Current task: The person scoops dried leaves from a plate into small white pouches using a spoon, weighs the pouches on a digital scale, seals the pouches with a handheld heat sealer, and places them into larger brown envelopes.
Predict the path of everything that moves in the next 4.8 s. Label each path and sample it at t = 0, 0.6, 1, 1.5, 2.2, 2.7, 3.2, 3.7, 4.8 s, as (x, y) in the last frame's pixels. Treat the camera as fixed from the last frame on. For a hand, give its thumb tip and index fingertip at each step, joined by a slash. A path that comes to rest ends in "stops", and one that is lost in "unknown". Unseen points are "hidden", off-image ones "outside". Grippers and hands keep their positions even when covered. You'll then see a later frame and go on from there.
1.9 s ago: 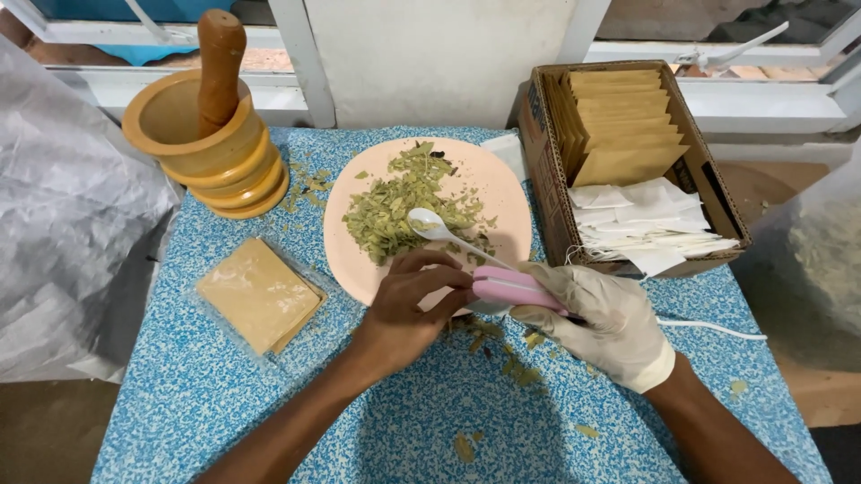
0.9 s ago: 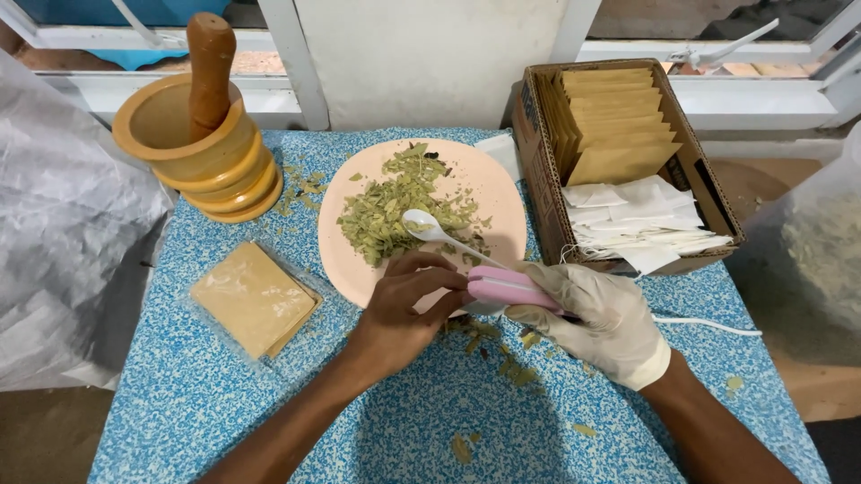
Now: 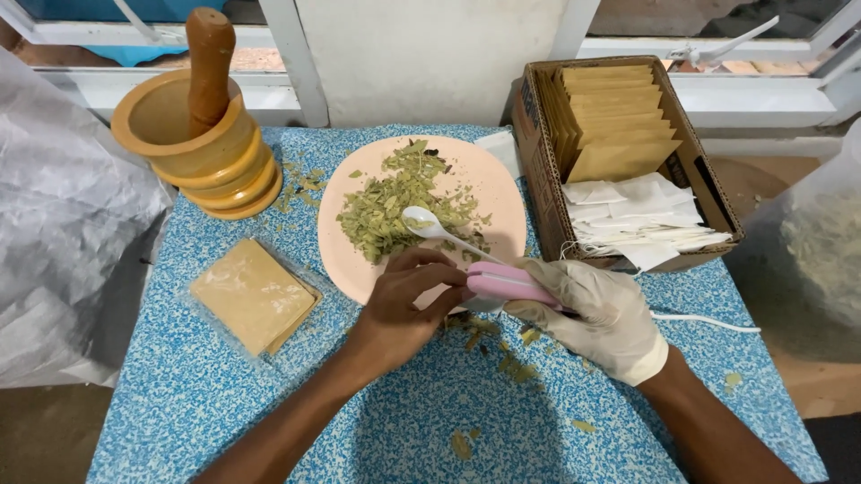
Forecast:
pink handheld heat sealer: (543, 292) (544, 291) (543, 292) (543, 293) (545, 290) (687, 322) (699, 343) (709, 350) (709, 350)
small white filled pouch: (455, 296) (455, 295) (455, 296) (453, 296) (459, 299) (470, 288) (473, 287) (472, 290) (459, 282)
left hand: (462, 286)/(466, 282) (463, 286)/(466, 283) (465, 289)/(465, 285) (464, 288)/(464, 286) (461, 290)/(459, 287) (459, 293)/(460, 281) (463, 294)/(462, 282) (463, 290)/(462, 276) (485, 317)/(475, 288)
right hand: (523, 307)/(524, 262) (521, 304)/(525, 261) (522, 305)/(525, 260) (520, 308)/(527, 263) (521, 306)/(525, 260) (642, 339)/(651, 260) (658, 350)/(697, 302) (567, 334)/(581, 270) (466, 280)/(467, 276)

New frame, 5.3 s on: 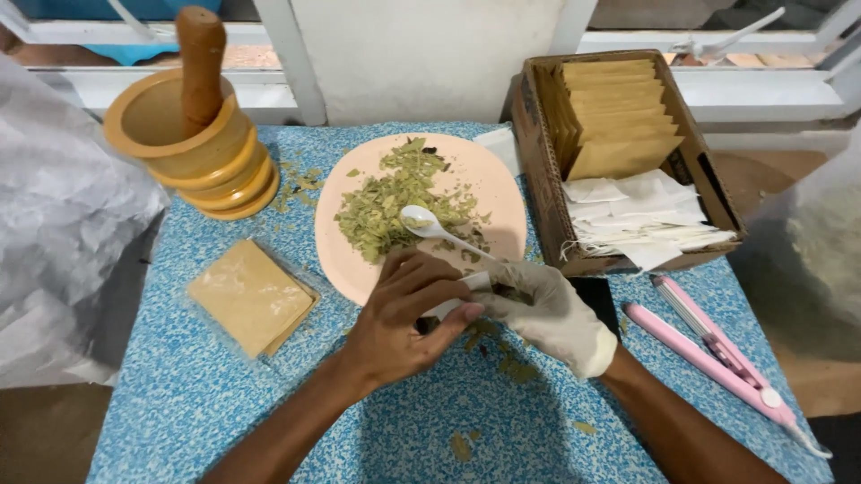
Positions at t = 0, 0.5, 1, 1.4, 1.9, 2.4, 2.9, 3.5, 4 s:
small white filled pouch: (452, 296) (391, 223) (364, 227) (360, 224) (355, 224) (379, 233) (443, 276) (446, 281) (442, 286)
brown paper envelope: hidden hidden hidden hidden hidden (397, 348) (476, 345) (471, 330) (467, 327)
left hand: (475, 308)/(470, 302) (390, 233)/(395, 240) (348, 222)/(371, 233) (336, 217)/(365, 228) (323, 214)/(362, 221) (353, 235)/(381, 244) (464, 293)/(457, 281) (463, 290)/(467, 285) (461, 296)/(459, 296)
right hand: (456, 303)/(450, 280) (370, 321)/(378, 334) (305, 294)/(311, 322) (305, 302)/(310, 324) (338, 321)/(339, 331) (443, 318)/(456, 336) (514, 312)/(503, 316) (489, 302)/(481, 292) (484, 299)/(474, 287)

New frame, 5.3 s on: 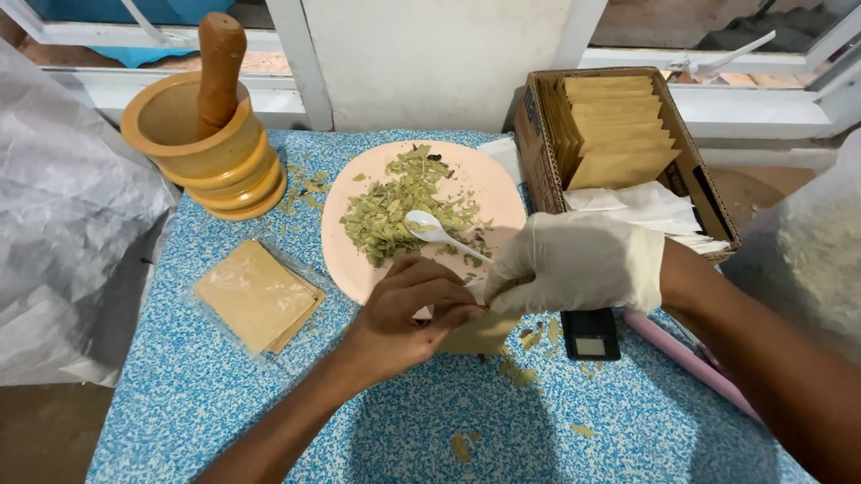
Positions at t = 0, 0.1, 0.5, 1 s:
small white filled pouch: (444, 301) (444, 300) (417, 255) (403, 240)
brown paper envelope: (476, 332) (474, 333) (484, 275) (490, 251)
left hand: (474, 309)/(474, 305) (473, 310)/(472, 306) (433, 265)/(437, 259) (427, 251)/(416, 234)
right hand: (491, 299)/(493, 299) (488, 312)/(495, 310) (545, 269)/(534, 265) (569, 266)/(560, 245)

